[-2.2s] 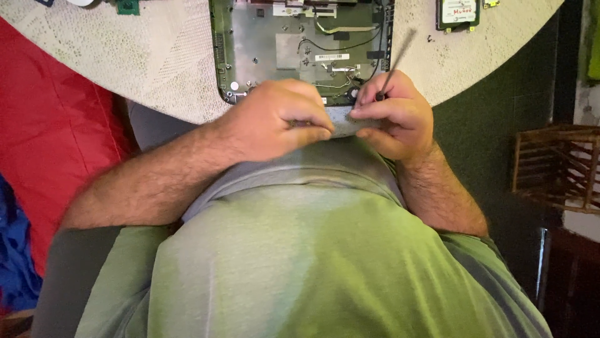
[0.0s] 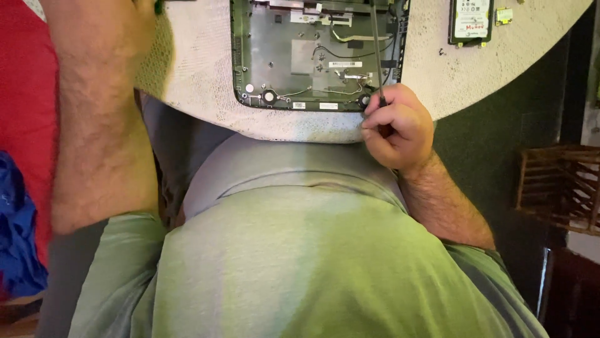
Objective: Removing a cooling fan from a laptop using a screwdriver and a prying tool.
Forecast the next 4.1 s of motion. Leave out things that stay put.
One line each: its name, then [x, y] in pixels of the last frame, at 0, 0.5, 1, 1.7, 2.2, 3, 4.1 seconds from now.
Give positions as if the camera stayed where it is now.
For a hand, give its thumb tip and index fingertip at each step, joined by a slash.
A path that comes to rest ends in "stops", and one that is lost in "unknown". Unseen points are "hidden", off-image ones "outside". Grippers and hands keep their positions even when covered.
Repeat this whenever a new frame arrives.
orange-handled screwdriver: [382, 92] [379, 95] [380, 96] [432, 84] [436, 75] [452, 62] hidden
black cooling fan: hidden hidden outside [368, 29] [371, 35] [373, 34] [367, 23]
right hand: [368, 123]/[367, 126] [366, 125]/[365, 128] [366, 125]/[366, 129] [403, 107]/[403, 111] [409, 100]/[411, 102] [425, 84]/[426, 85] [502, 36]/[496, 34]

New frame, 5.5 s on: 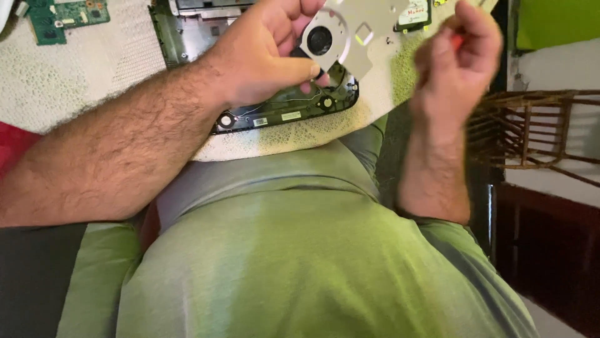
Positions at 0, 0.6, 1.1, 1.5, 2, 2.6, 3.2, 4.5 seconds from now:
orange-handled screwdriver: [461, 36] [415, 51] [417, 51] [425, 62] [425, 63] [413, 67] [464, 72] [420, 115]
black cooling fan: [319, 40] [327, 67] [325, 75] [318, 81] [313, 48] [331, 20] [319, 11] [322, 23]
silver metal heatsink plate: [358, 28] [370, 52] [368, 60] [373, 57] [377, 58] [367, 57] [342, 61] [330, 81]
left hand: [317, 68]/[338, 20] [325, 102]/[348, 50] [328, 109]/[345, 55] [315, 119]/[339, 67] [320, 92]/[339, 52] [328, 72]/[341, 44] [315, 32]/[318, 39] [309, 53]/[299, 41]
right hand: [438, 28]/[464, 6] [387, 67]/[411, 40] [389, 70]/[413, 46] [403, 66]/[429, 40] [402, 67]/[425, 41] [384, 69]/[408, 48] [407, 149]/[492, 26] [432, 132]/[427, 120]

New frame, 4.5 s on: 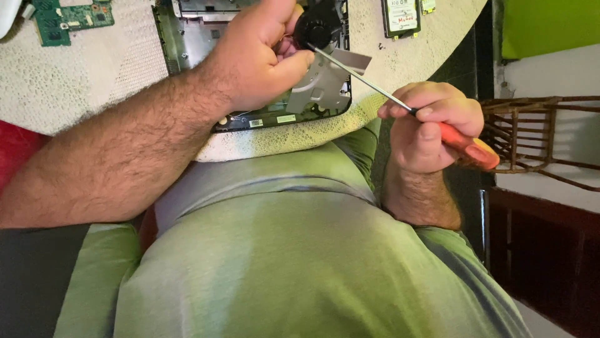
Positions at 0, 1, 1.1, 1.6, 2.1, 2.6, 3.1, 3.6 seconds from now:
orange-handled screwdriver: [412, 111] [415, 113] [439, 109] [435, 112] [387, 120] [409, 122] [430, 133] [451, 80]
silver metal heatsink plate: [326, 81] [325, 92] [324, 93] [326, 92] [327, 85] [328, 84] [331, 86] [328, 81]
left hand: [306, 55]/[297, 43] [305, 68]/[335, 8] [305, 69]/[335, 11] [308, 67]/[306, 42] [310, 62]/[298, 47] stops
right hand: [425, 126]/[420, 116] [434, 129]/[419, 119] [448, 121]/[438, 114] [454, 135]/[442, 123] [396, 136]/[389, 134] [422, 149]/[411, 135] [459, 149]/[438, 145] [454, 117]/[448, 89]

